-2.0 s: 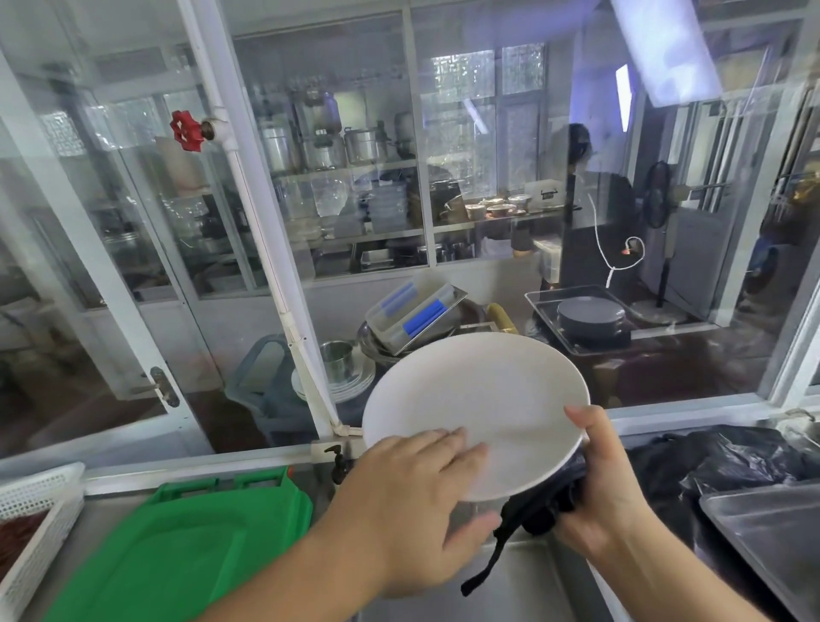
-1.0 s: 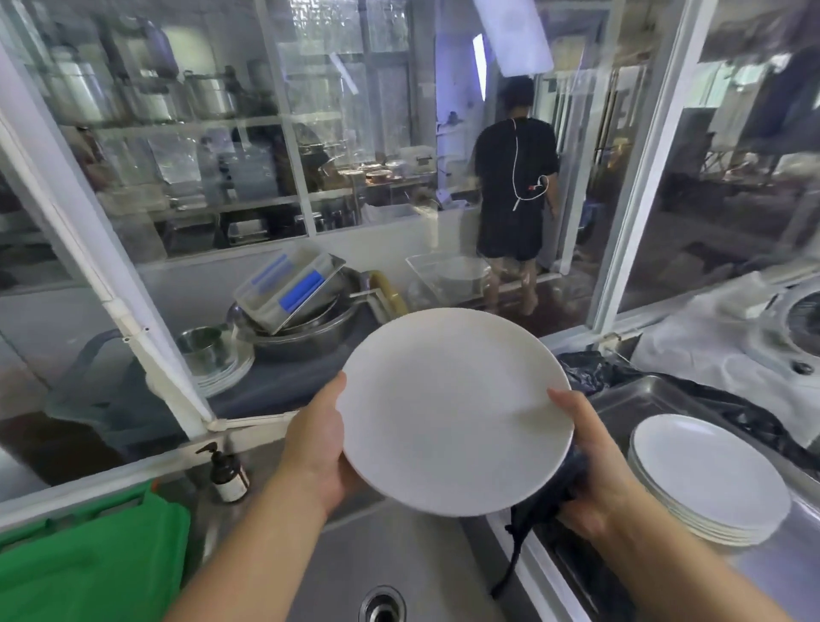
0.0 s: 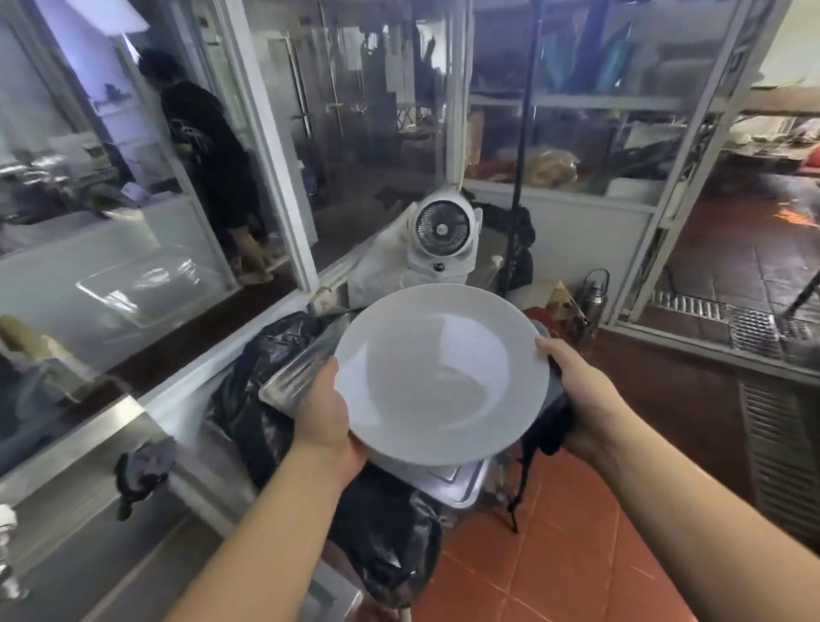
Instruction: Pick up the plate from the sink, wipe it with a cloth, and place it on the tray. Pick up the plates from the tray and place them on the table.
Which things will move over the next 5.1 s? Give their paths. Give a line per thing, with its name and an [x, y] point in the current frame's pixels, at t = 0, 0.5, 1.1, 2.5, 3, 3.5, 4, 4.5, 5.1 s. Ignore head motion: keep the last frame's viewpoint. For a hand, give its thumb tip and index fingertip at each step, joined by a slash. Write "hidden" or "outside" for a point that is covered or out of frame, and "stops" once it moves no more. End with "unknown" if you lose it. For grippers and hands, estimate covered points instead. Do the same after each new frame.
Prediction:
white round plate: [441, 373] [493, 351] [433, 344] [379, 383] [376, 389] [376, 377] stops
dark gray cloth: [551, 421] [600, 368] [508, 329] [413, 341] [407, 340] [422, 319] [405, 379] [335, 494] [300, 599]
left hand: [340, 357]/[373, 345] [427, 323]/[446, 318] [377, 323]/[384, 321] [338, 393]/[351, 376] [331, 402]/[339, 401] [349, 390]/[335, 390] [382, 388]/[380, 389] [325, 511]/[305, 504] [299, 614]/[281, 601]
right hand: [531, 340]/[512, 353] [583, 315]/[569, 318] [485, 305]/[483, 308] [408, 340]/[401, 326] [404, 340]/[396, 329] [412, 317]/[412, 306] [417, 377]/[393, 363] [363, 481]/[325, 459] [326, 576]/[299, 563]

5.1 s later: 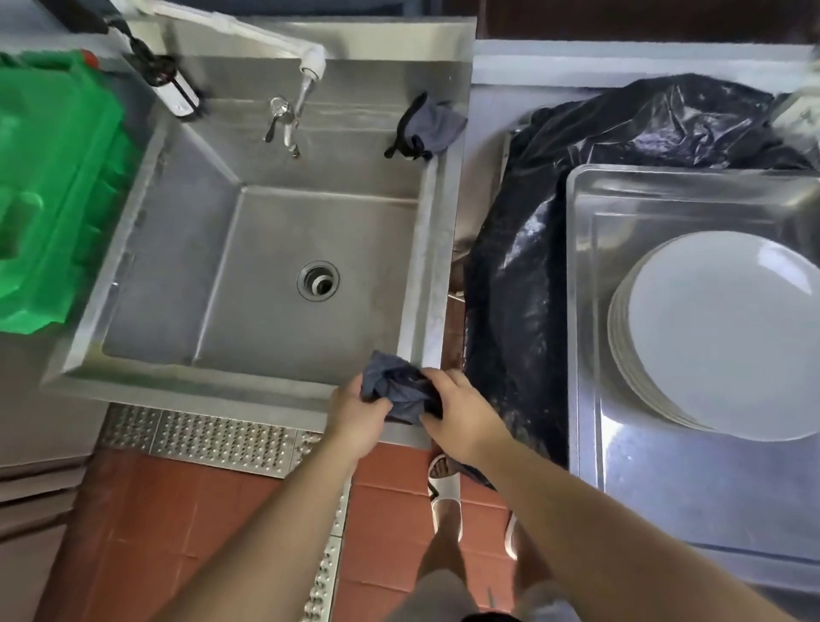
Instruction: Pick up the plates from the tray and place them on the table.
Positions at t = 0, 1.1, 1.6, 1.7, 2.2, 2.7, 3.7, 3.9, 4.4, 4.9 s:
white round plate: [733, 335] [733, 335] [729, 335] [723, 334] [715, 338] [712, 337] [767, 341] [766, 362] [648, 526] outside
stack of white plates: [715, 341] [715, 341] [745, 343] [740, 342] [733, 341] [731, 341] [792, 349] [795, 374] [674, 567] outside
left hand: [385, 402]/[386, 376] [573, 344]/[572, 312] [644, 310]/[605, 294] [648, 305]/[610, 288] [628, 290]/[645, 302] [646, 299]/[643, 309] [680, 303]/[672, 307] [666, 328]/[663, 327] [513, 523]/[531, 496] outside
right hand: [424, 413]/[423, 371] [771, 382]/[796, 354] outside outside [817, 320]/[771, 334] [797, 329]/[763, 333] outside outside [759, 485]/[699, 452] outside

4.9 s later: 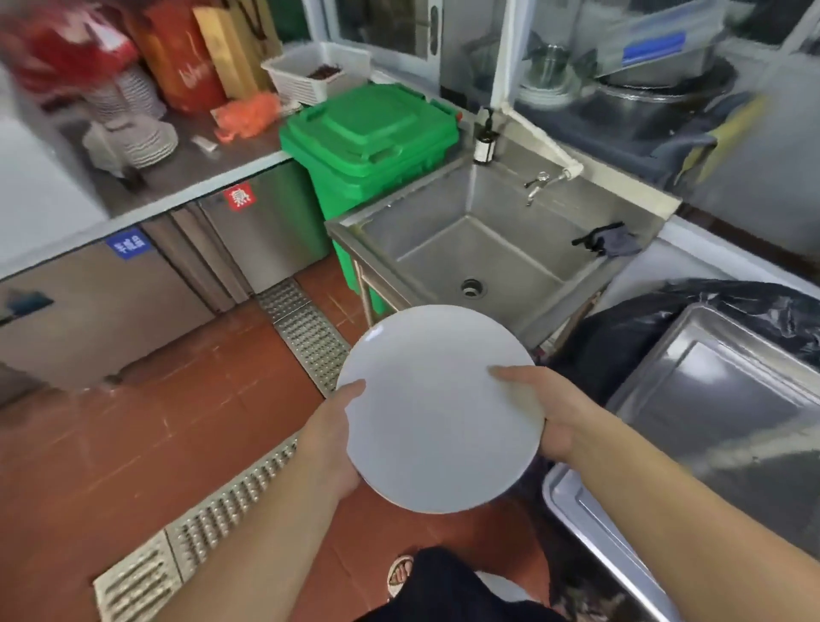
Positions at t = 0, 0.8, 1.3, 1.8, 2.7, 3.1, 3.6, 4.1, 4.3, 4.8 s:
white round plate: [441, 408] outside outside outside hidden hidden hidden hidden hidden hidden
stack of white plates: [441, 413] outside outside outside hidden hidden hidden hidden hidden hidden
left hand: [365, 388]/[380, 386] outside outside unknown
right hand: [489, 376]/[480, 380] [47, 603]/[57, 614] outside outside unknown

